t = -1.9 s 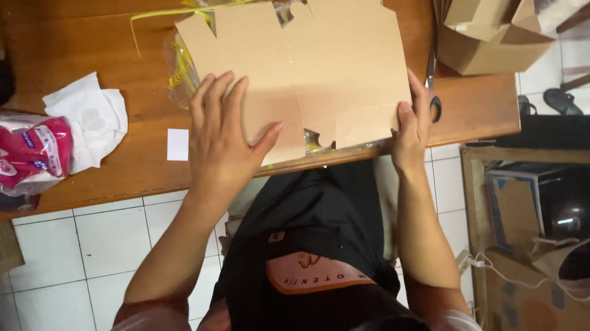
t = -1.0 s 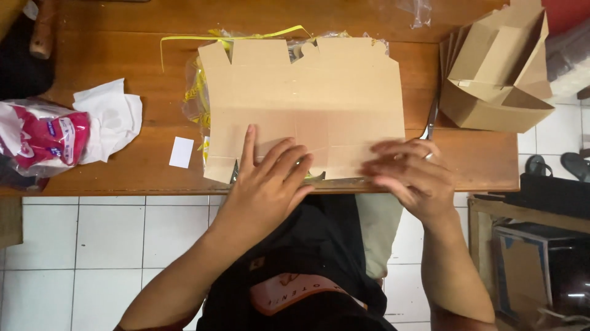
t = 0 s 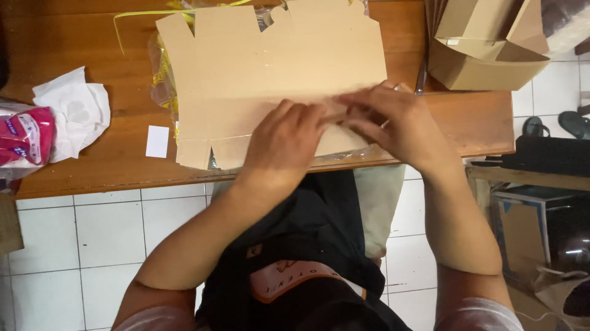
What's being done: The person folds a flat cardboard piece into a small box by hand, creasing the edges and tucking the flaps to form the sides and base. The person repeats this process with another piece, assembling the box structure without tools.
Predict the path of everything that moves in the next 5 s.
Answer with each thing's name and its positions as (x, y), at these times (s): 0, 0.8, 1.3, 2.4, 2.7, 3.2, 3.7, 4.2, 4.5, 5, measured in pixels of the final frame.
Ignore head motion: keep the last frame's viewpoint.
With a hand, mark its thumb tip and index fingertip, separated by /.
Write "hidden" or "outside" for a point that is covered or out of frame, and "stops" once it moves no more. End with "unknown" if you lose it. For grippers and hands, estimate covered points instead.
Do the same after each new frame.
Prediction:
left hand: (320, 124)/(320, 112) (363, 140)/(334, 119) (323, 123)/(330, 117) (326, 123)/(317, 89) (340, 114)/(324, 49) (345, 103)/(328, 56) (346, 103)/(327, 57) (345, 102)/(328, 57) (346, 105)/(327, 72) (312, 148)/(318, 101)
right hand: (346, 127)/(342, 97) (343, 116)/(365, 26) (333, 53)/outside (342, 55)/(337, 55) (339, 66)/(336, 40) (363, 23)/outside (369, 27)/(371, 31) (351, 65)/(353, 44) (336, 78)/(345, 45) (316, 96)/(332, 55)

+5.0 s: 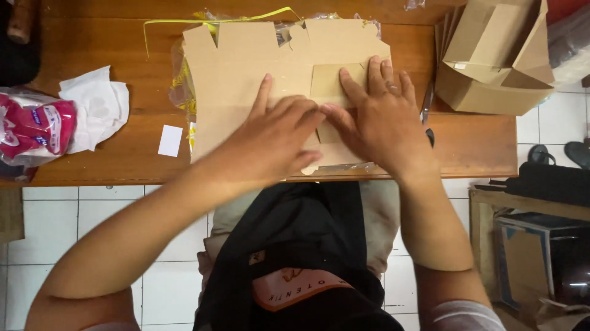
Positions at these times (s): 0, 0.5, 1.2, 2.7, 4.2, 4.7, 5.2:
left hand: (319, 156)/(329, 111) (304, 65)/(298, 37) (302, 62)/(305, 49) (319, 177)/(305, 147) (319, 167)/(309, 141) (274, 169)/(294, 157) (262, 172)/(265, 159)
right hand: (327, 106)/(345, 69) (315, 112)/(342, 71) (315, 113)/(328, 74) (316, 115)/(324, 77) (318, 114)/(324, 78) (305, 154)/(301, 138) (280, 169)/(279, 155)

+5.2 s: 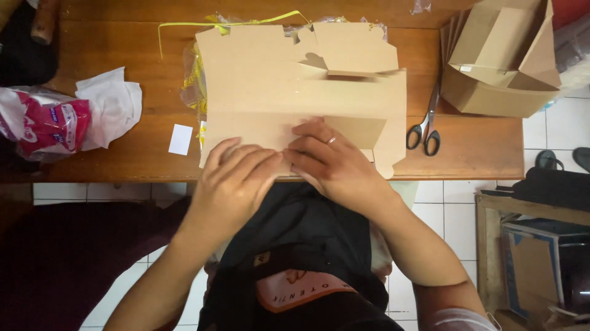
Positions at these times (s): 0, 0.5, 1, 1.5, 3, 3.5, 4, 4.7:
brown die-cut cardboard box blank: (304, 103) (300, 91) (322, 99) (364, 108) (394, 119) (340, 107) (348, 101) (349, 98)
left hand: (273, 170)/(276, 158) (260, 157)/(257, 146) (275, 149)/(270, 127) (317, 160)/(318, 159) (333, 156)/(348, 152) (293, 142)/(296, 151) (265, 153)/(273, 150) (267, 159)/(268, 157)
right hand: (290, 167)/(289, 154) (281, 152)/(293, 151) (294, 148)/(300, 132) (356, 165)/(346, 150) (373, 153)/(373, 147) (325, 146)/(317, 146) (329, 150)/(327, 137) (294, 163)/(291, 140)

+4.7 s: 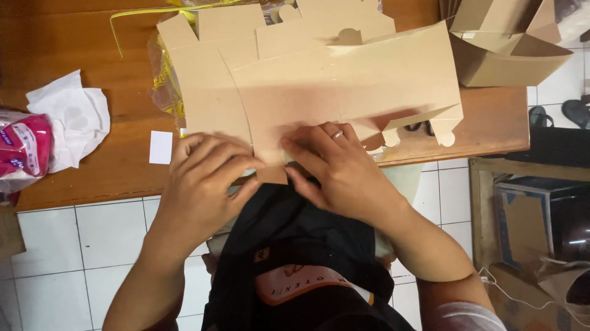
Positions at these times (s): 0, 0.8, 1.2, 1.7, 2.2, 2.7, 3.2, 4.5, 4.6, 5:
brown die-cut cardboard box blank: (343, 90) (342, 89) (342, 93) (353, 105) (350, 103) (326, 97) (327, 96) (320, 97) (318, 99) (279, 110)
left hand: (258, 168)/(258, 168) (271, 158)/(262, 146) (278, 182)/(275, 164) (272, 145)/(275, 116) (272, 145)/(275, 106) (251, 105)/(235, 53) (241, 77)/(219, 50) (235, 119)/(240, 101) (231, 107)/(235, 86) (233, 82)/(210, 50)
right hand: (288, 169)/(282, 145) (276, 156)/(282, 150) (277, 175)/(277, 167) (288, 180)/(292, 145) (300, 177)/(308, 144) (300, 176)/(298, 156) (299, 175)/(298, 156) (256, 190)/(263, 142) (245, 190)/(261, 140) (281, 179)/(273, 136)

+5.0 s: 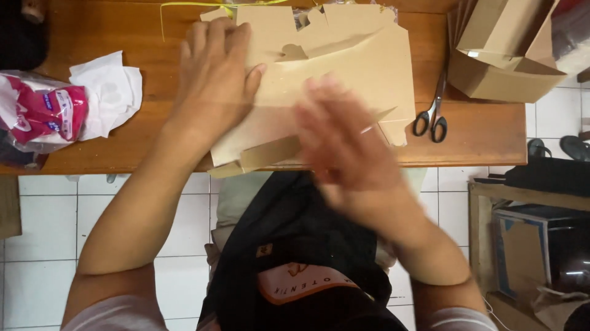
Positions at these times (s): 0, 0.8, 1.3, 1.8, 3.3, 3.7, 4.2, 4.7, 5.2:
brown die-cut cardboard box blank: (300, 99) (291, 113) (287, 113) (287, 114) (291, 112) (291, 114) (292, 114) (290, 110) (287, 109)
left hand: (261, 70)/(245, 39) (260, 79)/(253, 49) (248, 108)/(255, 90) (255, 109)/(252, 80) (255, 113)/(258, 80) (256, 112)/(259, 80) (257, 109)/(258, 74) (256, 108)/(257, 71) (256, 108)/(253, 67)
right hand: (301, 152)/(301, 105) (311, 140)/(309, 111) (304, 101)/(275, 62) (259, 110)/(259, 80) (261, 107)/(259, 80) (259, 111)/(254, 78) (266, 118)/(265, 100) (372, 94)/(377, 48) (353, 98)/(367, 49)

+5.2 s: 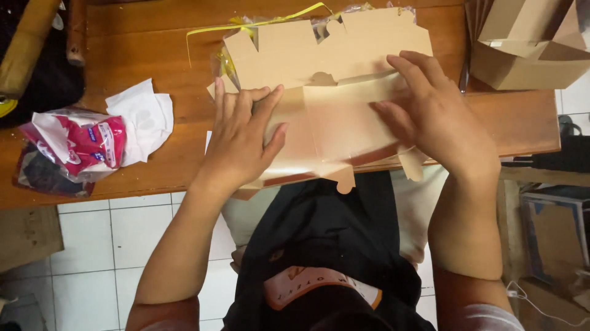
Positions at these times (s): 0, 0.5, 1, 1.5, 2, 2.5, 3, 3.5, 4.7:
brown die-cut cardboard box blank: (315, 123) (315, 128) (327, 118) (356, 50) (368, 57) (366, 61) (369, 64) (365, 61) (371, 62)
left hand: (285, 125)/(279, 86) (272, 88)/(271, 91) (310, 89)/(322, 85) (346, 74)/(353, 53) (341, 171)/(344, 136) (344, 163)/(346, 128) (335, 155)/(342, 132) (341, 131)/(350, 104) (325, 150)/(349, 117)
right hand: (380, 107)/(392, 58) (399, 88)/(396, 77) (387, 89)/(391, 78) (429, 86)/(443, 61) (432, 107)/(429, 92) (407, 162)/(411, 127) (411, 147)/(405, 128) (395, 106)/(422, 93) (436, 124)/(472, 87)

